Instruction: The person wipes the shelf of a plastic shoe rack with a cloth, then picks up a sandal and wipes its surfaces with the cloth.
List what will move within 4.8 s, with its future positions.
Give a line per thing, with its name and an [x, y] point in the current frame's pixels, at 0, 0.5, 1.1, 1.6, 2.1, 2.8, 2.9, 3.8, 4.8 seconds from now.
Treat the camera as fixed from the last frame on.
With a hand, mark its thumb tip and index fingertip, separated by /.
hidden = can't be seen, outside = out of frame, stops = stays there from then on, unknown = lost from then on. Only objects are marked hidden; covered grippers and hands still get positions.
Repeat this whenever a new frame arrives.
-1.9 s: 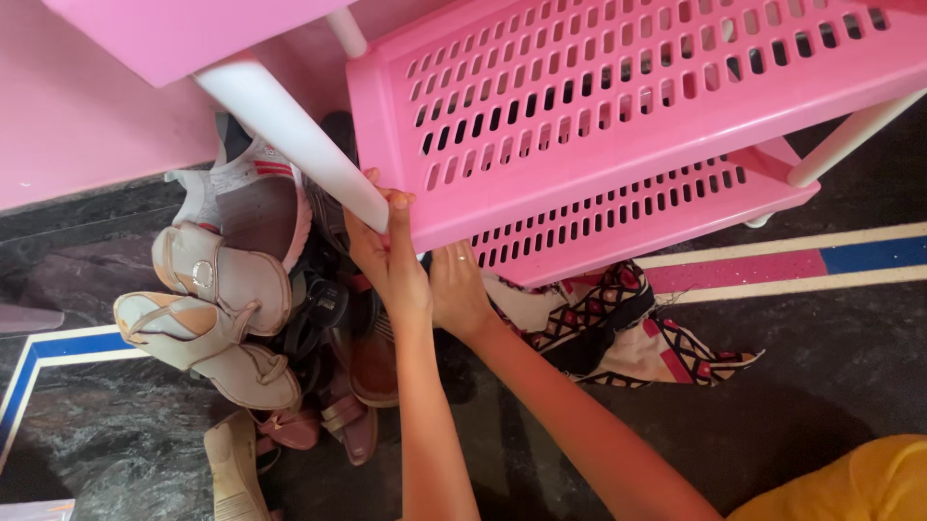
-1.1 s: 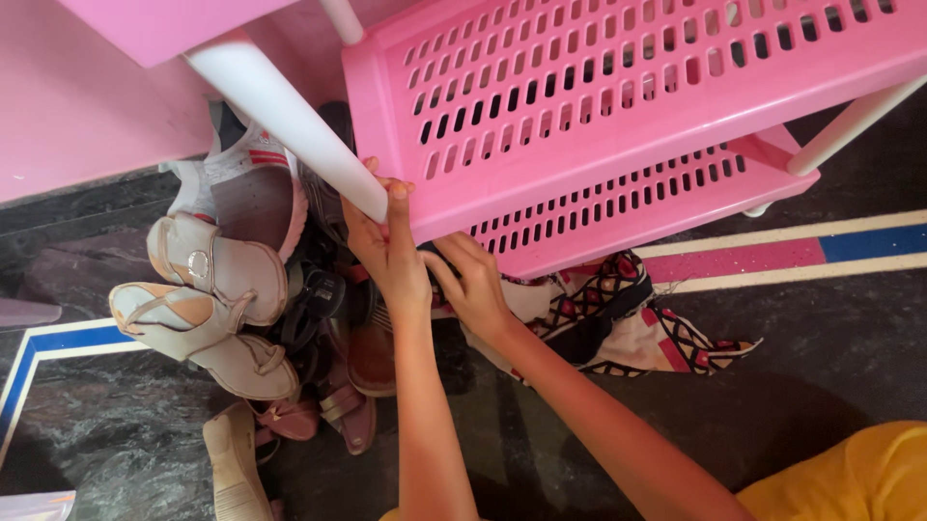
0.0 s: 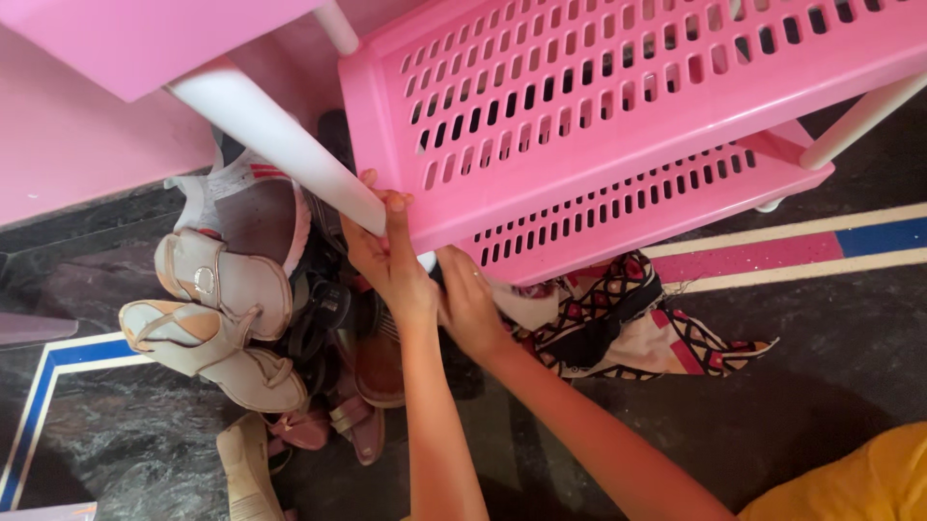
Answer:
patterned black, white and pink cloth: [616, 321] [617, 320] [602, 318] [595, 329] [635, 316] [667, 299] [666, 298] [626, 311] [669, 300]
left hand: [397, 198]/[368, 173] [400, 195]/[378, 172] [400, 197]/[379, 173] [395, 194]/[373, 173] [395, 191]/[380, 172] [375, 198]/[362, 184] [373, 192]/[359, 179] [366, 182]/[354, 171] [371, 191]/[357, 175]
right hand: [431, 284]/[439, 242] [494, 292]/[478, 266] [636, 228]/[622, 206] [614, 250]/[607, 233] [511, 277]/[509, 258] [775, 182]/[774, 164] [773, 189]/[771, 168] [632, 240]/[627, 222] [791, 195]/[794, 164]

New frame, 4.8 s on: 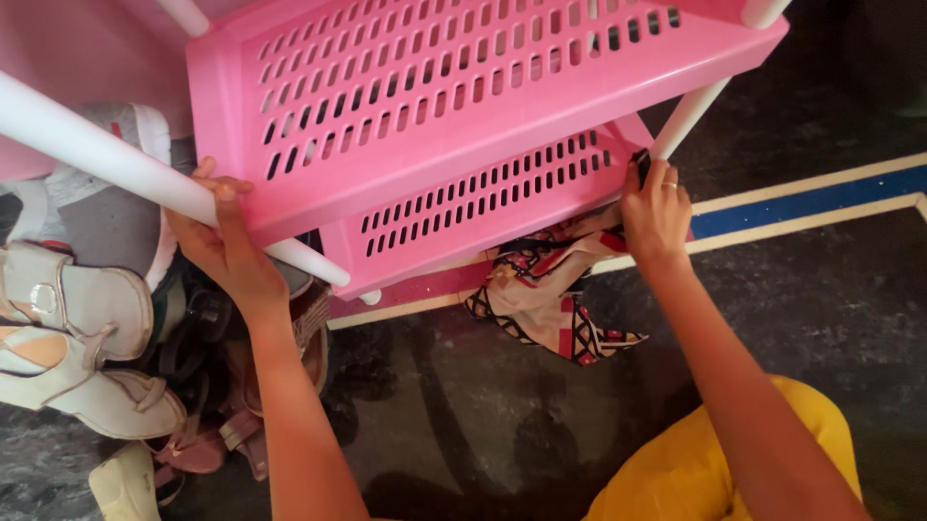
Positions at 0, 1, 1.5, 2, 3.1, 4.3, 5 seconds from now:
patterned black, white and pink cloth: [550, 289] [560, 265] [520, 283] [526, 327] [478, 282] [479, 276] [477, 288]
left hand: [222, 189]/[207, 172] [522, 304]/[496, 294] [406, 247]/[411, 243] [501, 234]/[492, 236] [379, 305]/[375, 294] [425, 270]/[403, 257] [405, 275]/[392, 250]
right hand: [639, 190]/[639, 163] [625, 181]/[627, 168] [678, 182]/[687, 160] [511, 278]/[517, 287] [374, 311]/[368, 301] [349, 269]/[361, 258] [460, 205]/[461, 167]

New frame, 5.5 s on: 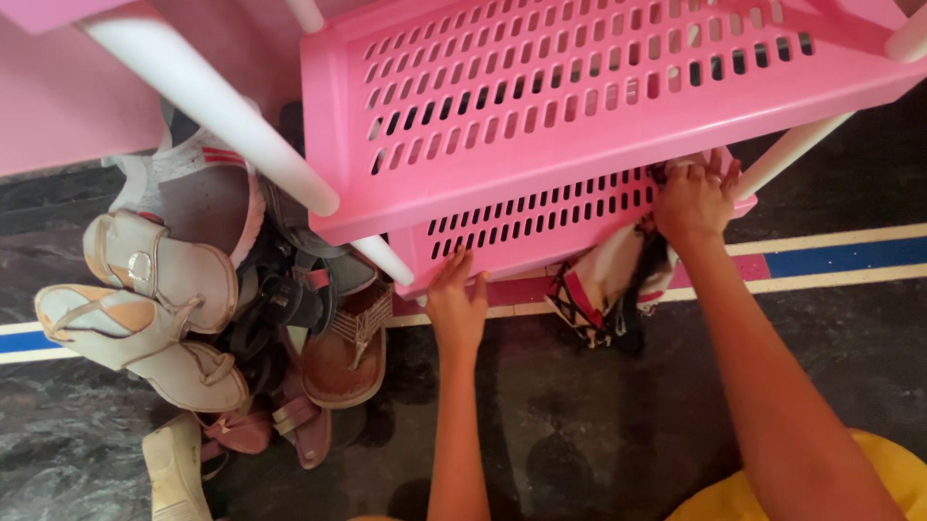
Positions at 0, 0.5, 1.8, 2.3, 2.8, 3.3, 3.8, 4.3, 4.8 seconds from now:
patterned black, white and pink cloth: [620, 278] [592, 306] [623, 283] [625, 287] [630, 290] [618, 295] [615, 299] [619, 302] [648, 294]
left hand: [478, 274]/[465, 253] [444, 284]/[443, 287] [583, 246]/[547, 215] [548, 241]/[545, 214] [552, 258]/[553, 220] [547, 259]/[547, 226] [545, 261]/[545, 222] [600, 273]/[558, 243] [584, 279]/[549, 244]
right hand: [669, 188]/[677, 169] [497, 280]/[477, 252] [638, 195]/[689, 167] [665, 212]/[671, 204] [683, 232]/[681, 204] [655, 215]/[675, 189] [678, 228]/[699, 213] [654, 197]/[678, 182] [653, 189]/[661, 171]

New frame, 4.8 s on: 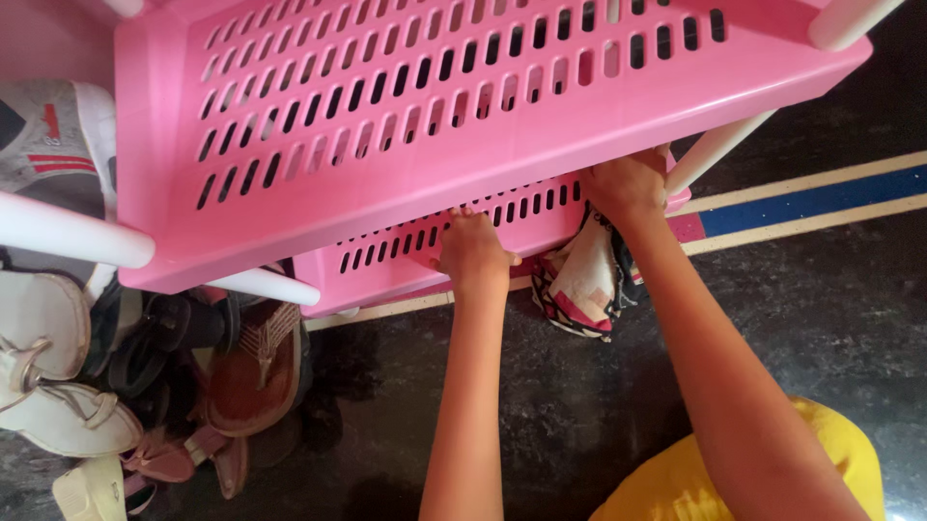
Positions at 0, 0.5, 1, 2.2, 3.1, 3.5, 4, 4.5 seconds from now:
patterned black, white and pink cloth: [582, 275] [624, 258] [624, 251] [596, 258] [584, 282] [588, 263] [604, 232] [605, 243]
left hand: [515, 264]/[477, 226] [504, 258]/[473, 219] [502, 259]/[472, 221] [507, 252]/[479, 218] [482, 249]/[426, 194] [498, 263]/[435, 210] [491, 268]/[440, 220] [500, 274]/[441, 224]
right hand: [584, 161]/[593, 138] [578, 131]/[584, 112] [571, 116]/[576, 98] [610, 114]/[608, 94] [551, 189]/[596, 139] [568, 149]/[573, 125] [580, 102]/[586, 88] [571, 121]/[578, 109]

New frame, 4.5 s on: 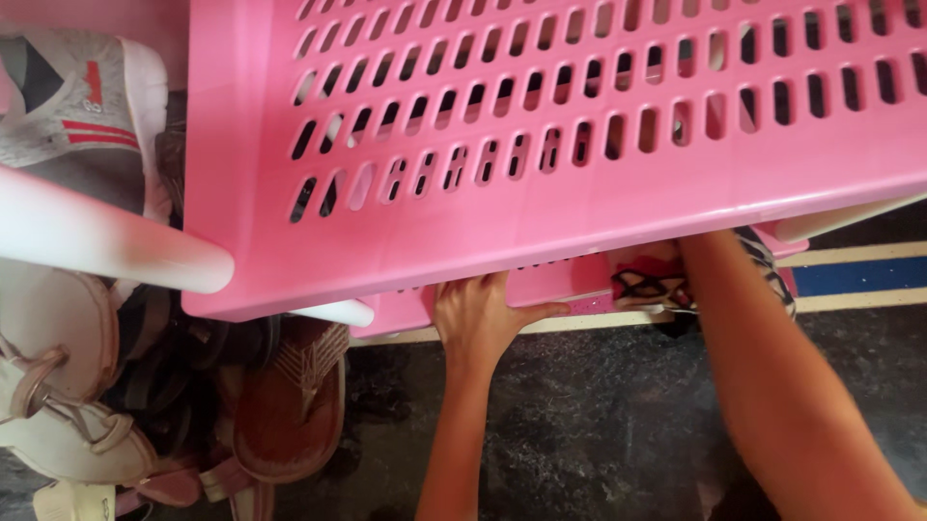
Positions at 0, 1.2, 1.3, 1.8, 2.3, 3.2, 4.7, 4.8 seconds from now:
patterned black, white and pink cloth: [659, 278] [704, 267] [691, 267] [654, 259] [636, 258] [658, 248] [575, 248] [574, 249]
left hand: [568, 311]/[504, 249] [573, 312]/[503, 241] [569, 318]/[501, 251] [531, 277]/[505, 246] [546, 296]/[514, 263] [581, 307]/[513, 239] [537, 288]/[510, 255] [535, 291]/[507, 256]
right hand: [638, 145]/[644, 132] [529, 201]/[535, 187] [503, 204]/[509, 190] [457, 217]/[462, 201] [420, 253]/[424, 236] [506, 170]/[516, 152] [371, 222]/[376, 194] [366, 232]/[370, 203]

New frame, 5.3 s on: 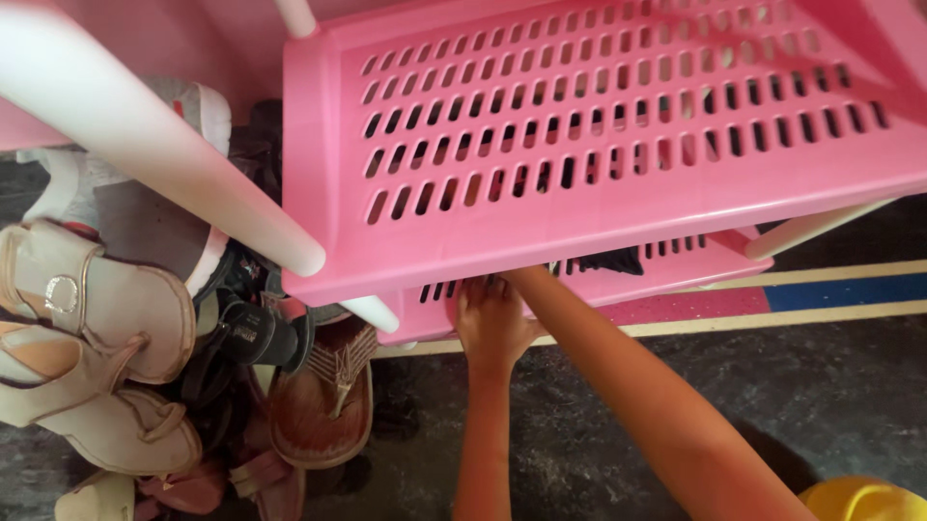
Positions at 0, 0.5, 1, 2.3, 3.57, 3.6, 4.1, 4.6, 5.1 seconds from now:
patterned black, white and pink cloth: [597, 263] [573, 273] [611, 261] [682, 303] [713, 339] [712, 338] [689, 333] [666, 334] [662, 324]
left hand: [550, 309]/[511, 267] [532, 300]/[508, 265] [537, 308]/[509, 258] [524, 280]/[512, 256] [515, 286]/[509, 255] [515, 286]/[509, 256] [520, 283]/[512, 251] [518, 283]/[505, 253] [526, 287]/[508, 249]
right hand: [465, 235]/[467, 224] [410, 223]/[416, 208] [469, 223]/[473, 209] [656, 226]/[658, 211] [572, 323]/[554, 298] [579, 320]/[562, 294] [733, 301]/[717, 264] [695, 287]/[698, 275] [653, 211]/[659, 193]

